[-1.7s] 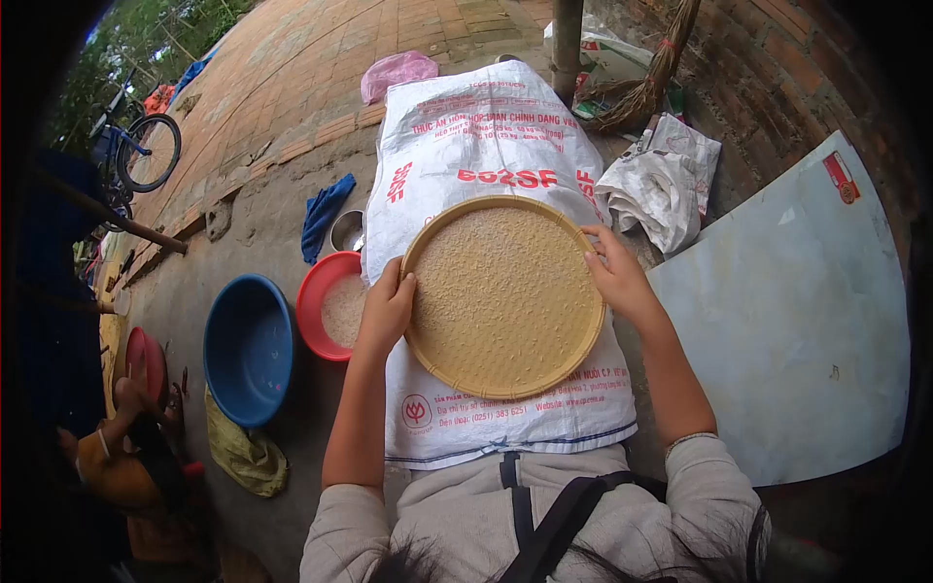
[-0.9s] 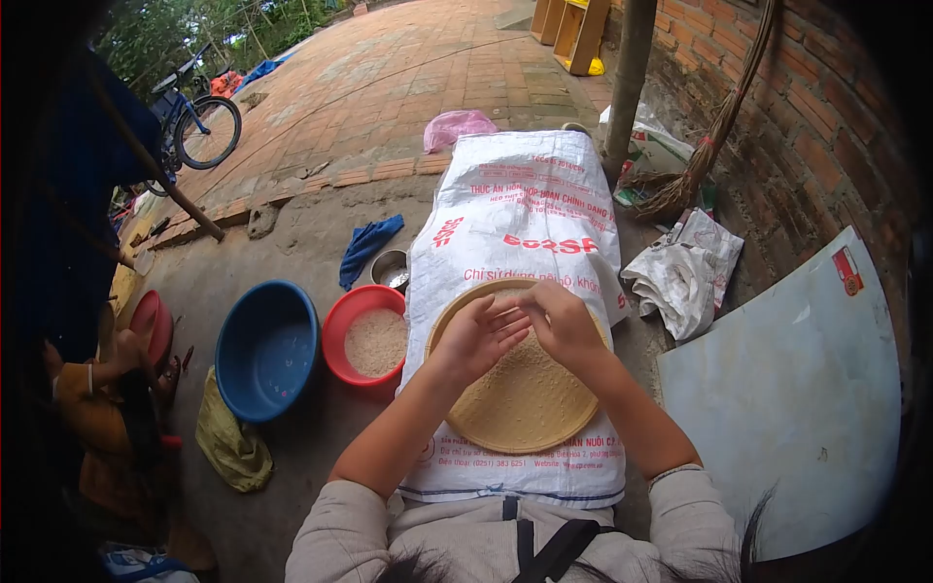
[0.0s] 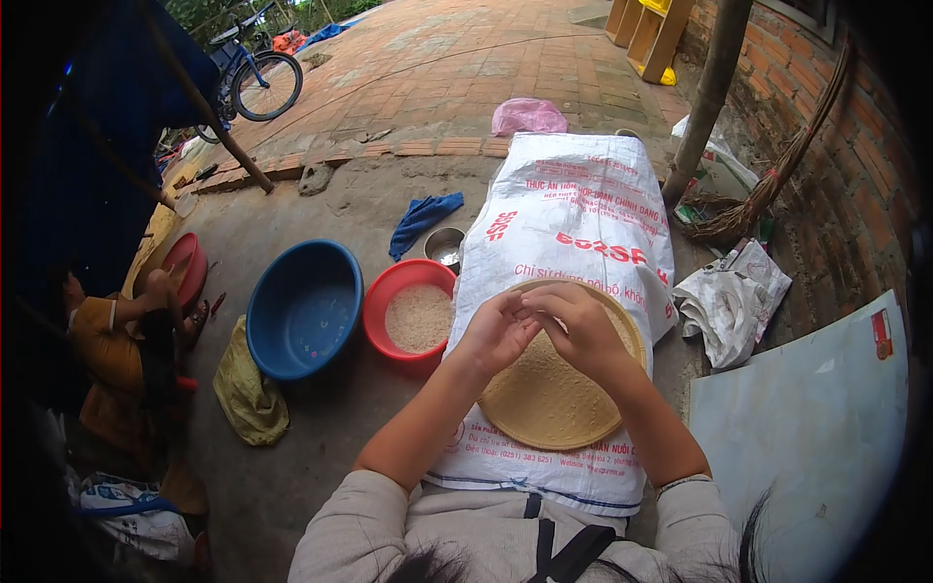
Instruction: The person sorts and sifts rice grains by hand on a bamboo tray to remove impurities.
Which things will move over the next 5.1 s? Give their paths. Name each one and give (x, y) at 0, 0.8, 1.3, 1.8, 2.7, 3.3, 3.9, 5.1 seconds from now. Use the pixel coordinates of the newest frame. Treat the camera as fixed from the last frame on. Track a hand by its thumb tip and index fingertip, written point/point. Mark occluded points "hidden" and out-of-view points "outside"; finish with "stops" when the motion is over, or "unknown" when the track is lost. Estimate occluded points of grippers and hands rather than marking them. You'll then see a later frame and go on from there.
left hand: (516, 295)/(539, 290) (555, 298)/(571, 299) (500, 285)/(522, 282) (522, 300)/(542, 298) (518, 301)/(539, 300) (500, 290)/(519, 288) (475, 243)/(487, 239) (531, 290)/(553, 292)
right hand: (546, 317)/(538, 307) (570, 314)/(567, 307) (585, 340)/(586, 323) (564, 313)/(562, 306) (552, 320)/(548, 313) (589, 350)/(590, 343) (614, 303)/(614, 284) (566, 311)/(563, 301)

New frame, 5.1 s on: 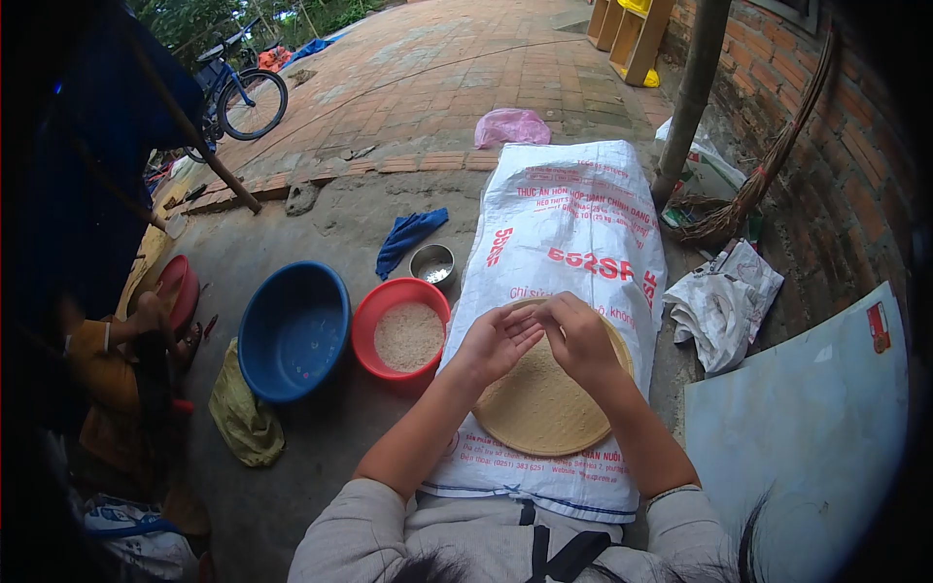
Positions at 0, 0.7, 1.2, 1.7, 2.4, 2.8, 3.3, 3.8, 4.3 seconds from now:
left hand: (511, 309)/(535, 310) (482, 303)/(501, 298) (527, 295)/(545, 294) (524, 308)/(542, 307) (500, 307)/(517, 303) (538, 313)/(555, 312) (432, 250)/(443, 248) (452, 265)/(458, 264) (502, 281)/(523, 283)
right hand: (546, 331)/(542, 321) (569, 370)/(570, 365) (579, 320)/(579, 303) (581, 348)/(578, 342) (580, 376)/(580, 368) (555, 332)/(546, 316) (628, 341)/(628, 328) (599, 336)/(602, 322) (561, 371)/(559, 364)

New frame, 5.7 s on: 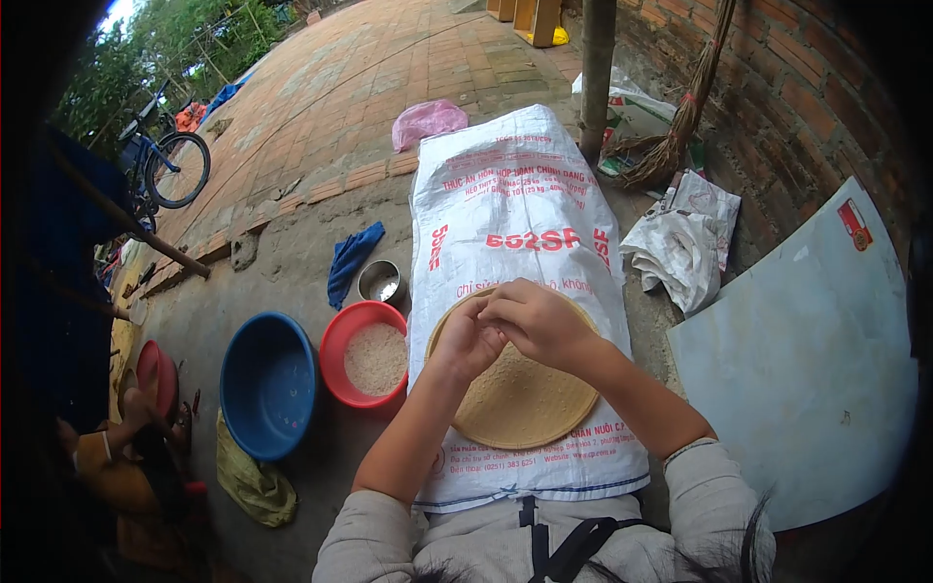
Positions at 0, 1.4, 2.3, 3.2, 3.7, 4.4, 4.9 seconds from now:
red plastic basin of rice: (367, 354) (367, 354) (365, 356) (346, 268) (454, 264) (513, 275) (489, 266)
left hand: (487, 298)/(506, 295) (417, 298)/(433, 287) (375, 395)/(382, 401) (322, 342)/(325, 332) (411, 335)/(406, 311) (434, 337)/(427, 317) (424, 335)/(414, 315)
right hand: (502, 326)/(494, 315) (564, 295)/(557, 283) (577, 320)/(582, 319) (593, 314)/(597, 311) (592, 311)/(599, 303) (598, 290)/(603, 274) (601, 293)/(601, 273)

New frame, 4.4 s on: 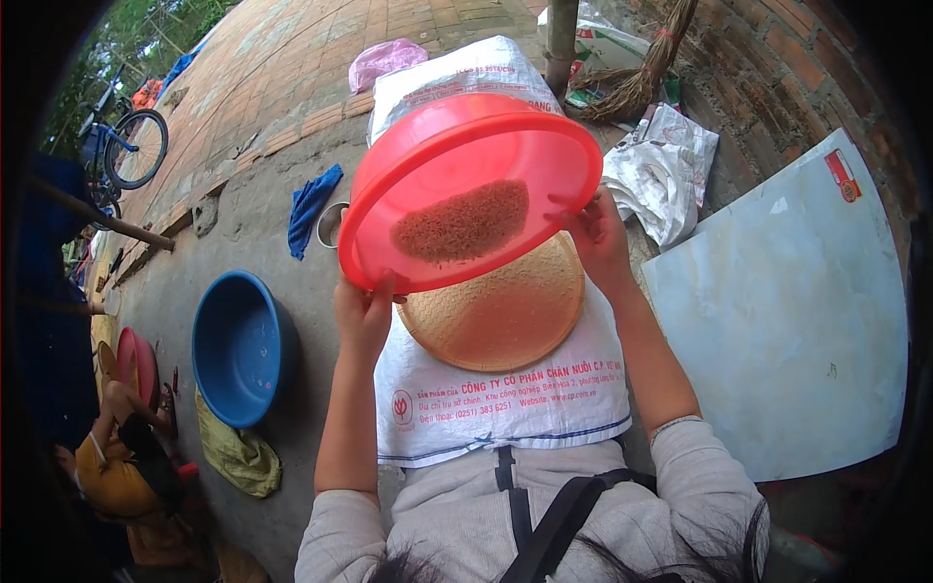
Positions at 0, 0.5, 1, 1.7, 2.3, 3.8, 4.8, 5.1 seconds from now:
round woven bamboo tray: (491, 291) (491, 291) (477, 285) (485, 283) (444, 263) (446, 250) (504, 248) (443, 259)
red plastic basin of rice: (469, 197) (442, 189) (317, 289) (315, 317) (324, 310) stops
left hand: (387, 270)/(378, 249) (376, 270)/(365, 249) (313, 349)/(315, 340) (333, 333)/(326, 329) (350, 259)/(351, 241) (353, 237)/(357, 222) (413, 214)/(419, 199) (347, 242)/(354, 227)
right hand: (567, 212)/(571, 194) (570, 215)/(569, 194) (523, 243)/(519, 213) (564, 236)/(564, 225) (530, 209)/(529, 202) (534, 202)/(532, 195) (603, 213)/(602, 205) (538, 212)/(537, 204)

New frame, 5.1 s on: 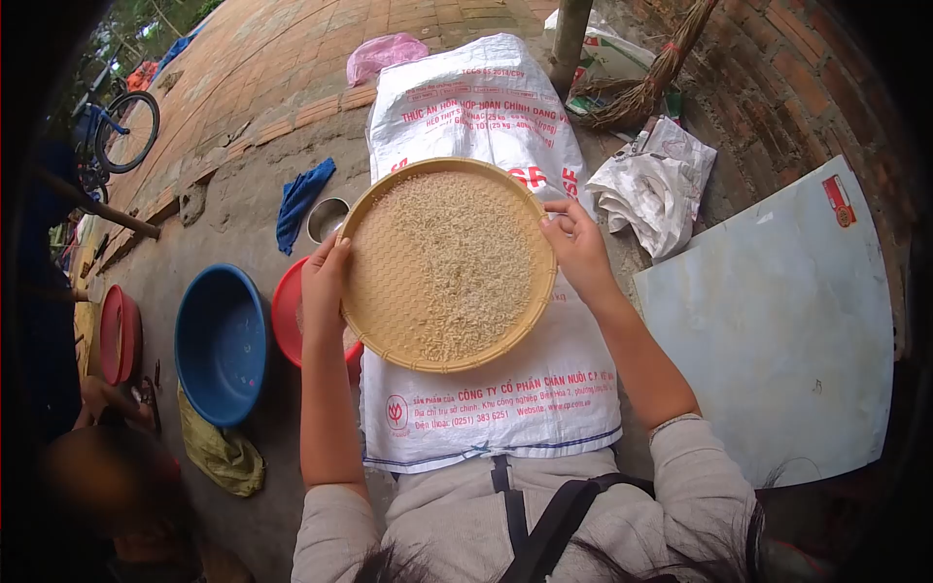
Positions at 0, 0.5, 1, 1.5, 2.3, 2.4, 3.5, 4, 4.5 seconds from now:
round woven bamboo tray: (446, 265) (471, 292) (478, 307) stops
left hand: (346, 243)/(353, 227) (376, 266)/(383, 249) (379, 281)/(370, 264) (466, 255)/(491, 253) (445, 256)/(473, 250) (444, 254)/(470, 246) (449, 257)/(474, 250) (445, 254)/(466, 243) (462, 259)/(485, 253)
right hand: (546, 223)/(544, 214) (570, 252)/(570, 243) (512, 310)/(511, 298) (491, 281)/(486, 268) (481, 273)/(476, 260) (503, 261)/(504, 248) (493, 259)/(487, 243) (506, 300)/(508, 288) (494, 283)/(489, 272)

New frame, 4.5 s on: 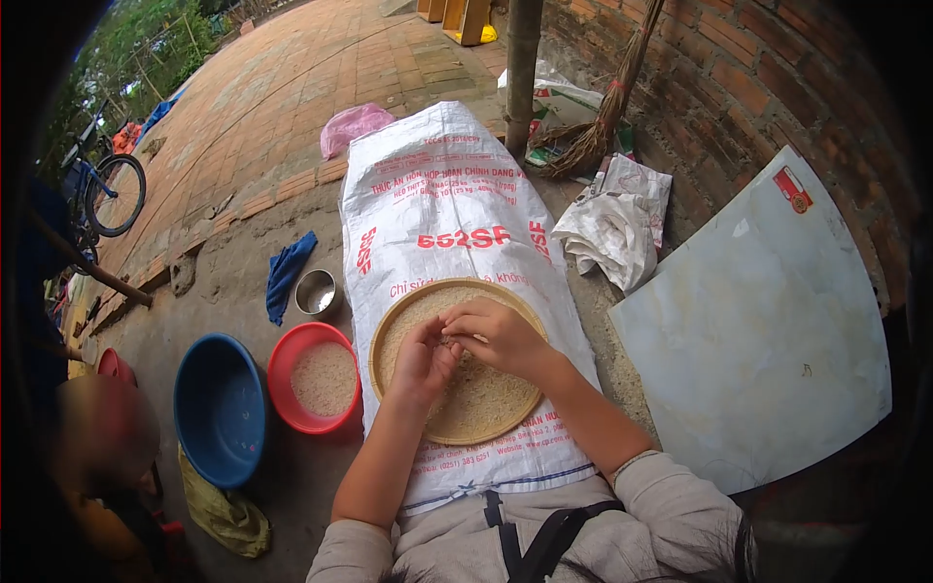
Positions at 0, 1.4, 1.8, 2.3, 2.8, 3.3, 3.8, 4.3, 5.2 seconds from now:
left hand: (433, 318)/(453, 311) (359, 302)/(388, 272) (311, 329)/(328, 302) (306, 322)/(311, 310) (295, 280)/(306, 278) (344, 295)/(352, 283) (425, 290)/(447, 276) (421, 299)/(441, 288) (488, 299)/(507, 293)
right hand: (461, 336)/(455, 327) (420, 276)/(385, 281) (301, 358)/(298, 351) (477, 342)/(464, 334) (480, 348)/(471, 334) (470, 333)/(467, 328) (492, 316)/(489, 303) (473, 327)/(470, 319) (534, 312)/(532, 301)

